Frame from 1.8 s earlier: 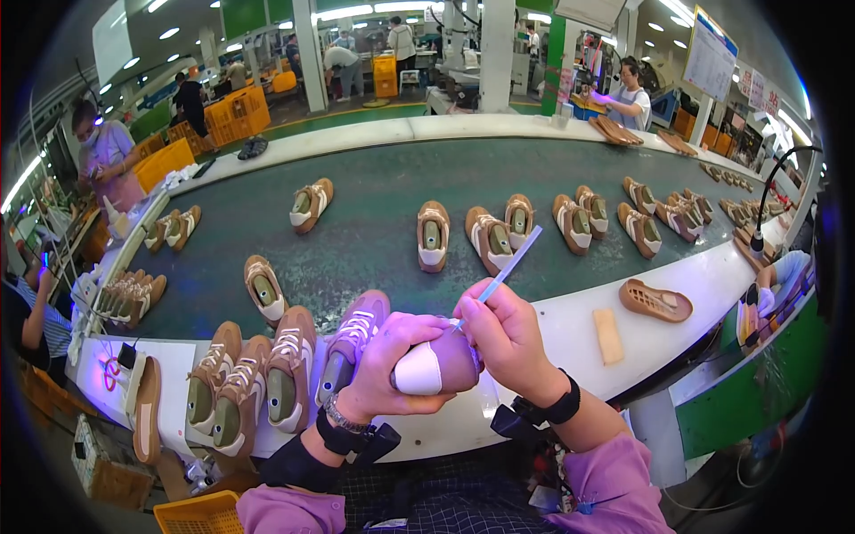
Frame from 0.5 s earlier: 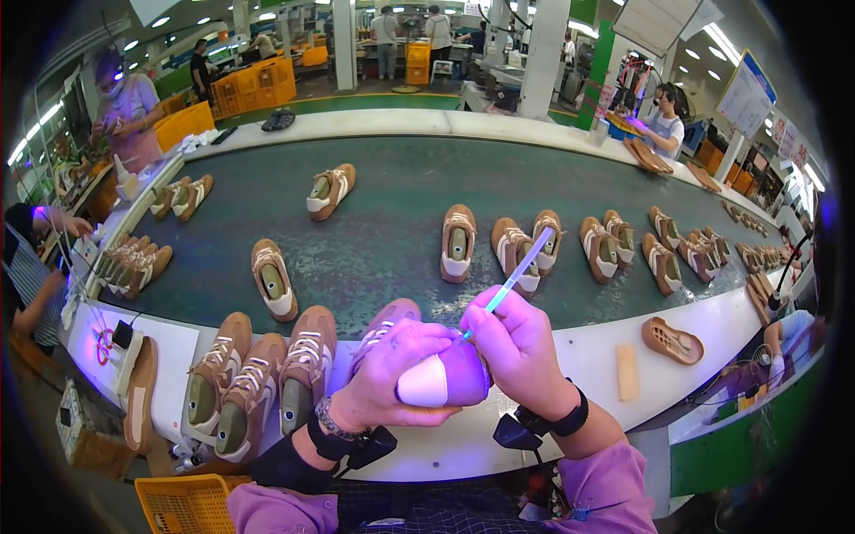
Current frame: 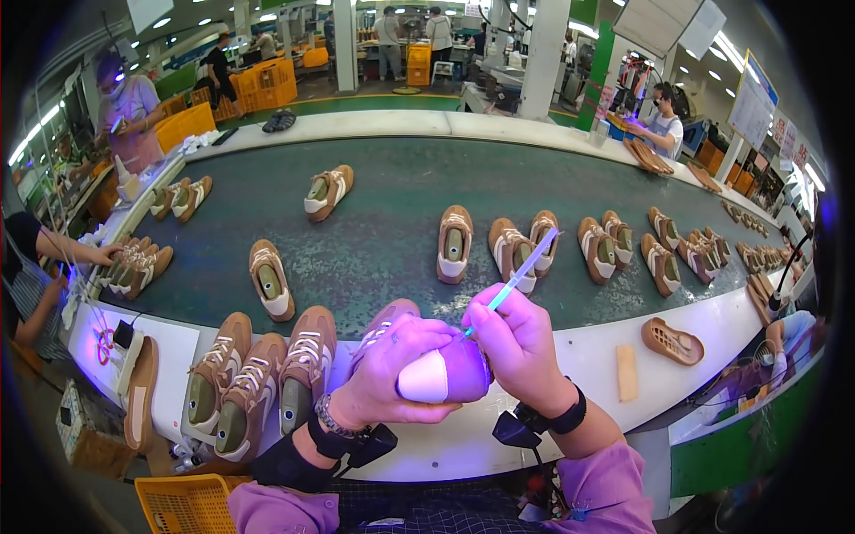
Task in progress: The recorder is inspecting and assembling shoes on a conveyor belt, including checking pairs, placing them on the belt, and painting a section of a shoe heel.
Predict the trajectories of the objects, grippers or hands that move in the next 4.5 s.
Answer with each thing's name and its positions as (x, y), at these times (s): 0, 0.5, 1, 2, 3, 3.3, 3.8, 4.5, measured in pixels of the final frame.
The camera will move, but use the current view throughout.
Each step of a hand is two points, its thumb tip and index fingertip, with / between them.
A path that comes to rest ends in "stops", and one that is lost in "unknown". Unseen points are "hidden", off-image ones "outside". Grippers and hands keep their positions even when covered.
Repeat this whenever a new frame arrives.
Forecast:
thin light-blue brush: (510, 284) (518, 284) (521, 287) (536, 301) (545, 314) (539, 304) (549, 318) (551, 340)
brown and white sneaker: (444, 371) (443, 368) (442, 364) (444, 359) (443, 348) (443, 347) (443, 344) (445, 338)
left hand: (453, 402)/(453, 338) (453, 399)/(456, 336) (447, 397)/(452, 333) (451, 391)/(454, 324) (453, 383)/(451, 317) (454, 383)/(452, 317) (458, 376)/(455, 314) (458, 373)/(455, 307)
right hand: (476, 312)/(468, 316) (479, 312)/(472, 316) (480, 312)/(473, 316) (489, 317)/(480, 322) (491, 323)/(485, 327) (491, 314)/(483, 316) (495, 325)/(488, 328) (493, 339)/(490, 339)

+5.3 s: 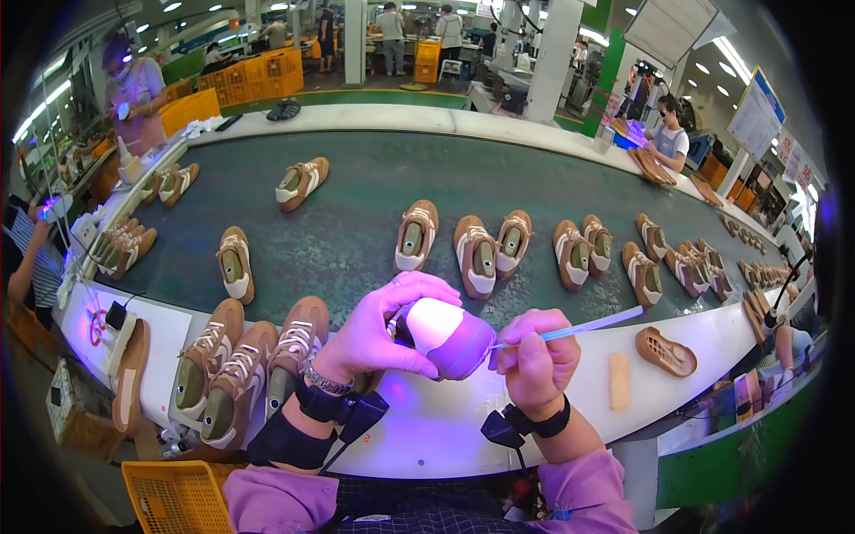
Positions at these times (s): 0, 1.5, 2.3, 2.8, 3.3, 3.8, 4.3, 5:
thin light-blue brush: (565, 331) (565, 324) (554, 351) (569, 323) hidden hidden hidden hidden
brown and white sneaker: (446, 336) hidden hidden (455, 347) (465, 400) (492, 374) (540, 365) (514, 303)
brown and white sneaker: (373, 308) (373, 308) (373, 308) (373, 308) (373, 308) (379, 351) (423, 387) (373, 290)
right hand: (525, 334)/(510, 335) (522, 326)/(509, 333) (504, 353)/(500, 352) (533, 336)/(521, 339) (499, 375)/(452, 378) (511, 402)/(472, 379) (569, 373)/(521, 346) (537, 300)/(521, 281)

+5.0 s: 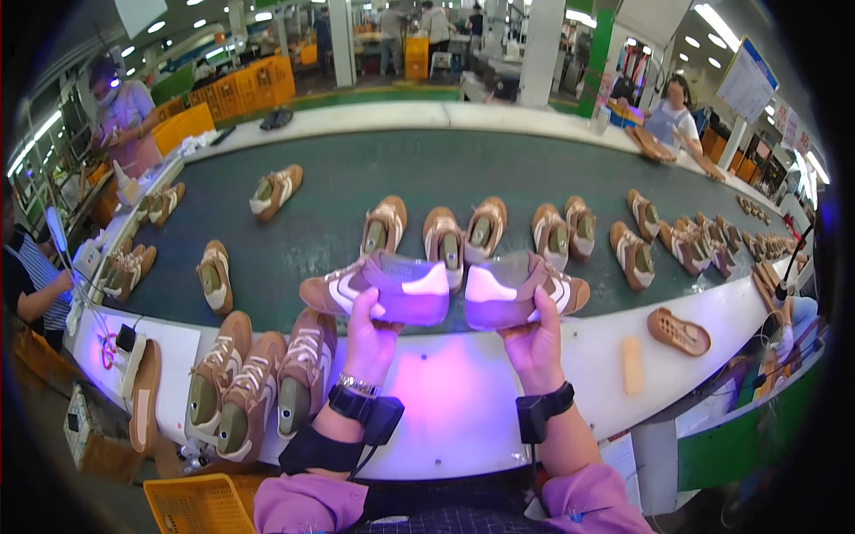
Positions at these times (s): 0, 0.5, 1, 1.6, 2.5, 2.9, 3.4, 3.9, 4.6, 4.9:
brown and white sneaker: (521, 291) (525, 298) (525, 299) (527, 301) (497, 321) (465, 338) (341, 202) (316, 193) stops
brown and white sneaker: (378, 290) (396, 297) (395, 300) (394, 299) (341, 317) (280, 279) (268, 270) (269, 265) (259, 274) (259, 274)
brown and white sneaker: (383, 227) (383, 227) (383, 227) (383, 227) (383, 227) (383, 227) (383, 227) (316, 235) (425, 253) (488, 329)
brown and white sneaker: (306, 370) (306, 370) (306, 370) (306, 370) (306, 370) (306, 370) (306, 370) (306, 370) (313, 371) (324, 373)
left hand: (371, 290)/(381, 277) (389, 300)/(396, 289) (390, 302)/(396, 291) (391, 304)/(396, 292) (317, 302)/(355, 286) (288, 265)/(277, 270) (284, 297)/(252, 275) (289, 295)/(256, 270) (339, 320)/(323, 309) (354, 310)/(340, 294)
right hand: (544, 286)/(526, 269) (537, 296)/(523, 283) (534, 299)/(521, 286) (535, 301)/(519, 286) (523, 302)/(490, 296) (499, 321)/(446, 331) (359, 187)/(335, 190) (353, 224)/(384, 215) (496, 253)/(444, 240) (514, 364)/(497, 312)

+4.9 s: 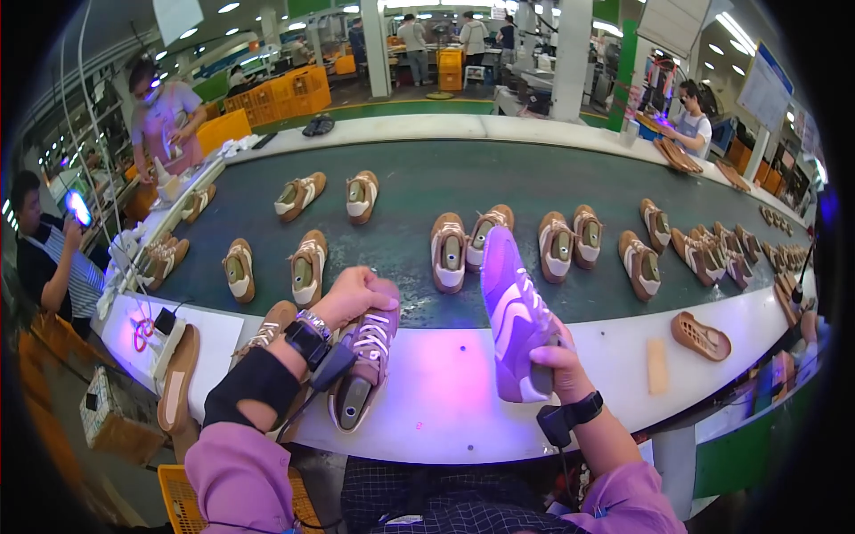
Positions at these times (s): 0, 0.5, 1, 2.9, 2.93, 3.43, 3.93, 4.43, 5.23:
brown and white sneaker: (517, 315) (515, 322) (524, 291) (544, 307) (545, 306) (551, 303) (554, 303) (510, 325) (416, 179)
brown and white sneaker: (365, 354) (463, 324) (451, 291) (422, 301) (421, 300) (417, 297) (420, 297) (387, 255) (390, 248)
left hand: (394, 302)/(381, 288) (460, 329)/(457, 280) (426, 286)/(453, 284) (423, 304)/(433, 296) (424, 304)/(432, 296) (428, 303)/(427, 292) (429, 303)/(427, 290) (357, 255)/(381, 251) (395, 281)/(375, 269)
right hand: (538, 353)/(525, 308) (530, 374)/(549, 307) (542, 281)/(513, 275) (546, 308)/(527, 302) (546, 308)/(526, 301) (546, 309)/(529, 302) (544, 311)/(532, 303) (537, 318)/(500, 317) (447, 176)/(435, 185)

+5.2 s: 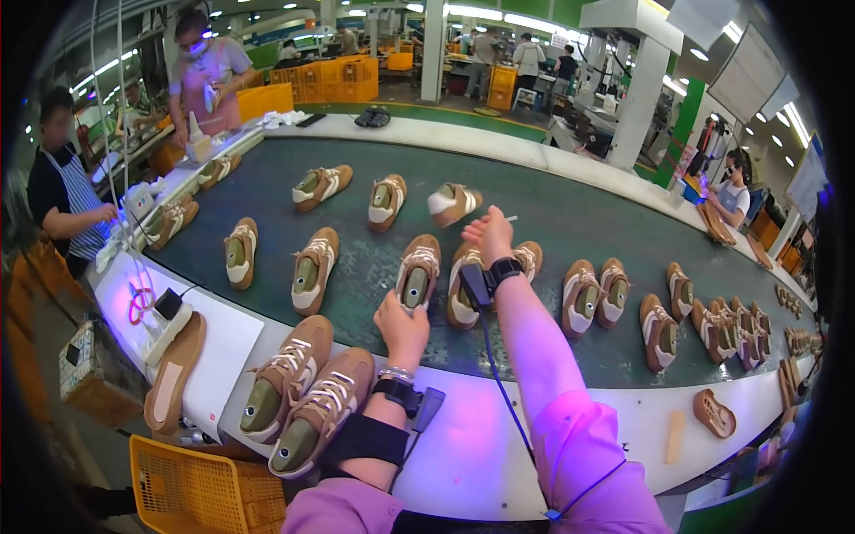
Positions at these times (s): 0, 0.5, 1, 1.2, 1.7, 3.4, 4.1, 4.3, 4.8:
thin light-blue brush: (502, 220) (538, 251) (585, 296) (607, 318) hidden hidden hidden hidden hidden
brown and white sneaker: (462, 287) (453, 276) (483, 292) (519, 296) (523, 350) (495, 345) (503, 347) stops
brown and white sneaker: (525, 260) (501, 270) (541, 282) (595, 304) (609, 369) (602, 357) stops
left hand: (416, 311)/(396, 293) (465, 296)/(437, 275) (479, 310)/(469, 290) (501, 335)/(485, 298) (513, 367)/(501, 323) (476, 341)/(476, 330) stops
right hand: (489, 207)/(474, 213) (487, 267)/(505, 272) (546, 301)/(537, 286) (596, 334)/(586, 295) (584, 361)/(587, 324) (613, 349)/(597, 344) stops

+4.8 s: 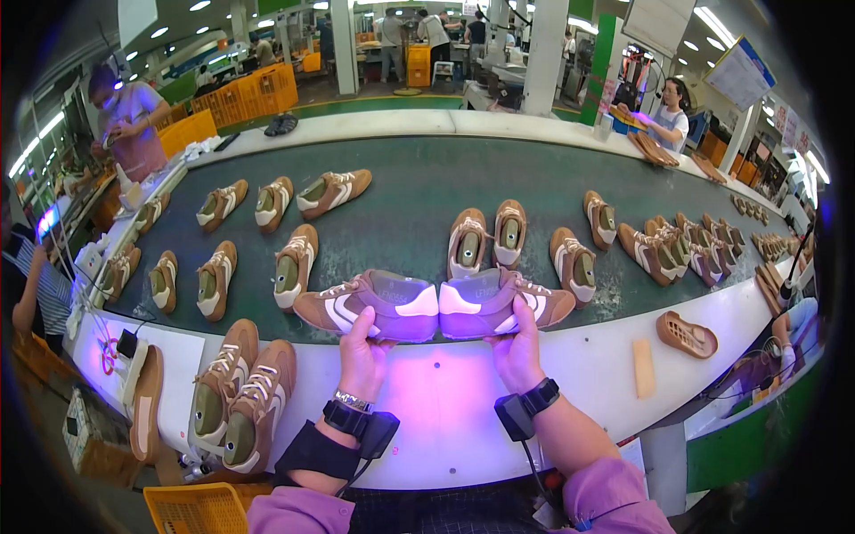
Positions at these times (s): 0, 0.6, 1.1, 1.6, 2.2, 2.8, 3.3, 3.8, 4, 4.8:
thin light-blue brush: hidden hidden hidden hidden (467, 254) hidden hidden hidden (492, 303) hidden
brown and white sneaker: (370, 307) (367, 306) (361, 286) (348, 285) (331, 278) (346, 283) stops
brown and white sneaker: (504, 304) (509, 304) (471, 338) (404, 218) (378, 190) stops
brown and white sneaker: (466, 242) (466, 242) (466, 242) (466, 242) (466, 242) (466, 242) (434, 247) (427, 284) (414, 360) (404, 362)
brown and white sneaker: (509, 232) (509, 232) (509, 232) (509, 232) (509, 232) (509, 232) (509, 232) (509, 232) (509, 232) (539, 251)
left hand: (367, 309)/(373, 300) (369, 309)/(370, 299) (324, 271)/(337, 262) (365, 313)/(341, 294) (344, 293)/(335, 291) (341, 289)/(323, 284) (345, 304)/(338, 302) (360, 290)/(350, 272) (397, 311)/(392, 288) (392, 311)/(386, 307)
right hand: (522, 297)/(506, 293) (523, 298)/(512, 287) (492, 313)/(459, 312) (427, 203)/(398, 205) (451, 248)/(455, 240) (447, 256)/(473, 250) (445, 256)/(470, 250) (473, 303)/(461, 293) (472, 300)/(473, 291) (571, 280)/(536, 267)

